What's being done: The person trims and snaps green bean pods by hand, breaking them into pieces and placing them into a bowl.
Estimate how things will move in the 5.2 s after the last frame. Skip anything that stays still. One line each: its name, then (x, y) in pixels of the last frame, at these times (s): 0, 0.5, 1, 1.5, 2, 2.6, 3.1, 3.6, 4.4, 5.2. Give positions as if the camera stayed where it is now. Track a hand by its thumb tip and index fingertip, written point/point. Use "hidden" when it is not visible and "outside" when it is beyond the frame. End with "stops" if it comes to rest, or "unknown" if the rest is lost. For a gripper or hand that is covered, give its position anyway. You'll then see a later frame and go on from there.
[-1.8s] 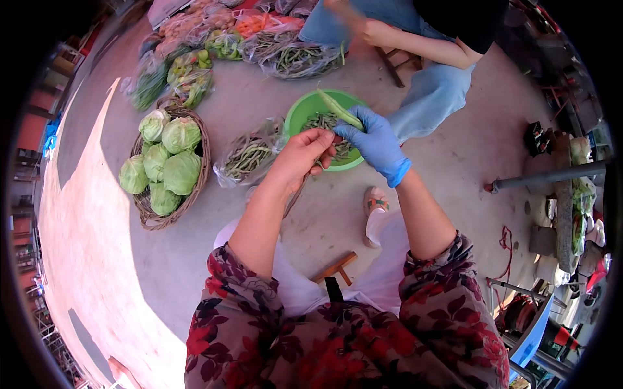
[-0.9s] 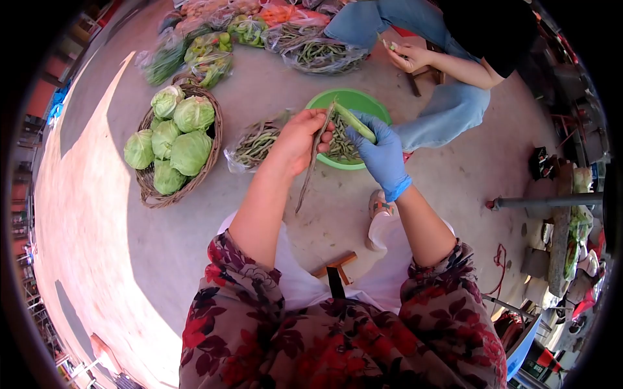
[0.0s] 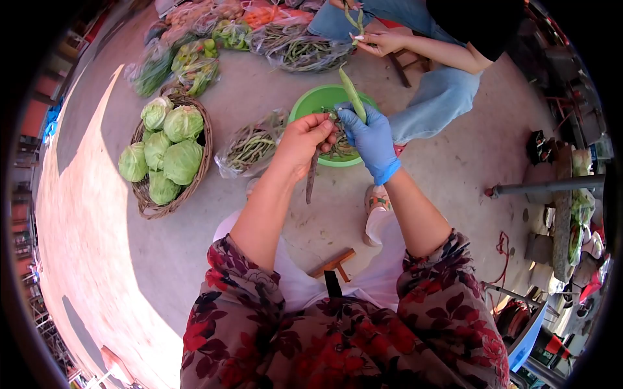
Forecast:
purplish bean pod: (314, 163) (311, 164) (324, 125) (322, 140) (318, 143) (328, 128) (328, 126) (324, 115) hidden hidden
long light green bean pod: (355, 100) (344, 107) (342, 109) (347, 101) (346, 101) (340, 111) (361, 91) (342, 106) (341, 116) (335, 157)
left hand: (329, 121)/(335, 117) (333, 130)/(335, 121) (325, 119)/(330, 117) (328, 125)/(329, 113) (326, 115)/(335, 113) (325, 135)/(328, 134) (319, 113)/(327, 115) (316, 108)/(319, 109) (339, 101)/(344, 96) (339, 106)/(344, 106)
right hand: (342, 112)/(340, 108) (341, 117)/(339, 108) (342, 118)/(337, 107) (344, 113)/(341, 103) (334, 115)/(333, 105) (347, 121)/(338, 110) (347, 104)/(345, 93) (338, 118)/(339, 118) (346, 128)/(345, 127) (354, 106)/(353, 105)

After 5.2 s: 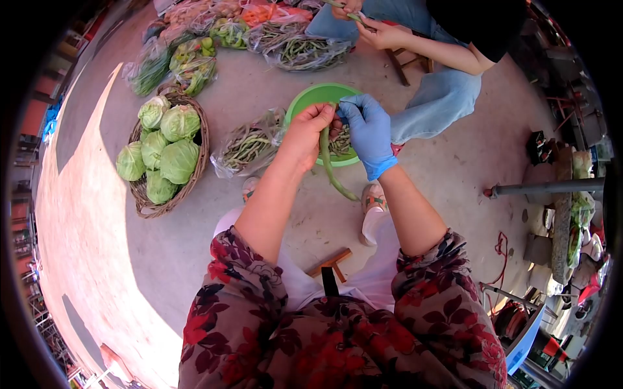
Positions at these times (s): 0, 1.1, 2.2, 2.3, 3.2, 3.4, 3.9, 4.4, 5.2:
long light green bean pod: (326, 159) (323, 118) (323, 137) (315, 135) (324, 120) (322, 112) (321, 123) (326, 108) (323, 115)
left hand: (331, 107)/(335, 107) (328, 127)/(324, 124) (326, 110)/(336, 116) (315, 103)/(327, 109) (325, 125)/(321, 120) (323, 109)/(331, 111) (321, 108)/(331, 115) (320, 112)/(328, 119) (317, 107)/(329, 121)
right hand: (346, 106)/(345, 106) (339, 128)/(332, 113) (340, 113)/(339, 109) (331, 125)/(332, 123) (334, 121)/(327, 111) (338, 104)/(333, 96) (331, 108)/(333, 97) (336, 107)/(336, 95) (343, 103)/(332, 109)

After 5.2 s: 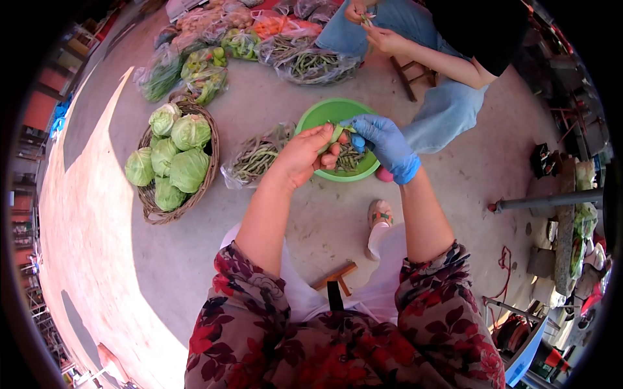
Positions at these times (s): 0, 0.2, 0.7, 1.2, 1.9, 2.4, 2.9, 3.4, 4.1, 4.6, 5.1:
long light green bean pod: (336, 133) (330, 130) (321, 123) (335, 136) (333, 135) (329, 119) hidden hidden hidden hidden hidden
left hand: (331, 125)/(342, 139) (323, 118)/(339, 130) (307, 113)/(317, 113) (336, 141)/(334, 132) (332, 123)/(337, 127) (336, 115)/(332, 117) (268, 110)/(278, 113) (191, 162)/(212, 155) (168, 165)/(181, 157) (179, 165)/(193, 157) (174, 165)/(187, 156)
right hand: (355, 123)/(345, 128) (356, 118)/(350, 129) (334, 135)/(335, 134) (344, 137)/(348, 134) (354, 128)/(358, 124) (398, 112)/(395, 111) (317, 173)/(314, 166) (268, 168)/(271, 166) (270, 164)/(275, 160) (264, 158)/(269, 155) (255, 158)/(258, 155)

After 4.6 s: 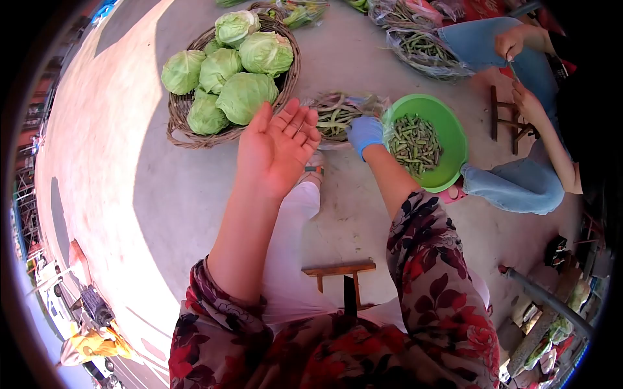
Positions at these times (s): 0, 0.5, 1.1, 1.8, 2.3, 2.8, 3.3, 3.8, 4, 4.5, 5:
curved green-purple bean pod: hidden hidden (453, 265) (451, 388) (475, 351) (463, 362) (454, 360) (464, 342) (472, 328) (457, 337) (457, 318)
left hand: (269, 105)/(297, 102) (262, 102)/(291, 98) (468, 238)/(480, 214) (474, 374)/(475, 370) (493, 351)/(497, 340) (476, 367)/(482, 358) (463, 358)/(467, 348) (488, 284)/(490, 269) (503, 258)/(495, 238) (468, 330)/(465, 326) (465, 314)/(465, 312)
right hand: (352, 128)/(357, 126) (334, 118)/(336, 116) (463, 262)/(438, 252) (477, 387)/(479, 385) outside (466, 361)/(466, 343) (468, 358)/(464, 349) (483, 340)/(485, 328) (491, 329)/(493, 317) (479, 334)/(491, 332) (461, 375)/(463, 371)

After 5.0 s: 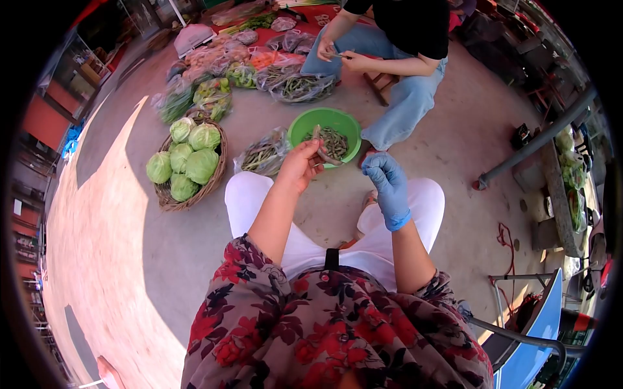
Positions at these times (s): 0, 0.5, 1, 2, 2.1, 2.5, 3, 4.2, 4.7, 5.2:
curved green-purple bean pod: (322, 151) (333, 148) (335, 154) (332, 145) (333, 147) (332, 158) (303, 155) hidden hidden hidden
left hand: (316, 140)/(321, 143) (334, 155)/(330, 144) (332, 160)/(329, 155) (324, 140)/(327, 139) (322, 142)/(326, 142) (333, 160)/(335, 161) (296, 144)/(299, 146) (217, 123)/(223, 122) (197, 132)/(204, 129) (200, 129)/(206, 126)
right hand: (364, 171)/(364, 169) (338, 167)/(341, 164) (342, 159)/(341, 154) (345, 140)/(338, 138) (348, 143)/(342, 141) (340, 158)/(342, 157) (345, 170)/(346, 162) (281, 163)/(284, 164) (257, 158)/(251, 156) (255, 134)/(259, 132)

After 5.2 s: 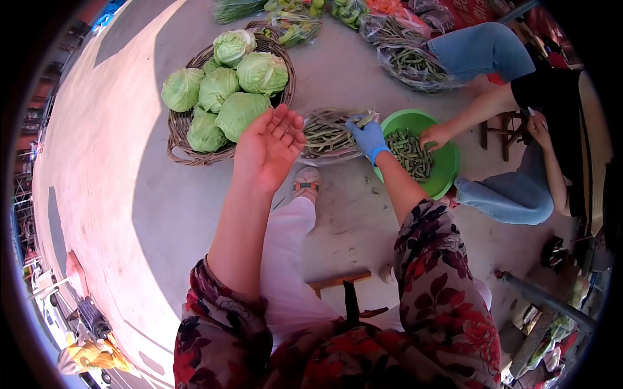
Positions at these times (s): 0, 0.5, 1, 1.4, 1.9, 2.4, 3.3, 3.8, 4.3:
long pale green bean pod: (365, 121) (436, 282) (471, 343) (441, 350) (452, 372) (454, 379) (442, 345) (436, 345) (428, 333)
short green bean pod: hidden hidden (424, 342) (419, 353) (407, 356) (407, 309) (420, 350) (391, 309) (402, 315)
left hand: (270, 112)/(286, 109) (454, 264)/(455, 251) (442, 339)/(448, 326) (414, 358)/(414, 351) (416, 352)/(422, 346) (387, 309)/(396, 304) (419, 355)/(424, 348) (380, 305)/(389, 299) (391, 313)/(399, 304)
right hand: (348, 123)/(353, 121) (434, 280)/(420, 279) (457, 348)/(459, 337) (426, 356)/(428, 349) (437, 374)/(439, 368) (437, 382)/(439, 373) (425, 349)/(419, 348) (417, 350)/(410, 347) (409, 344)/(412, 324)

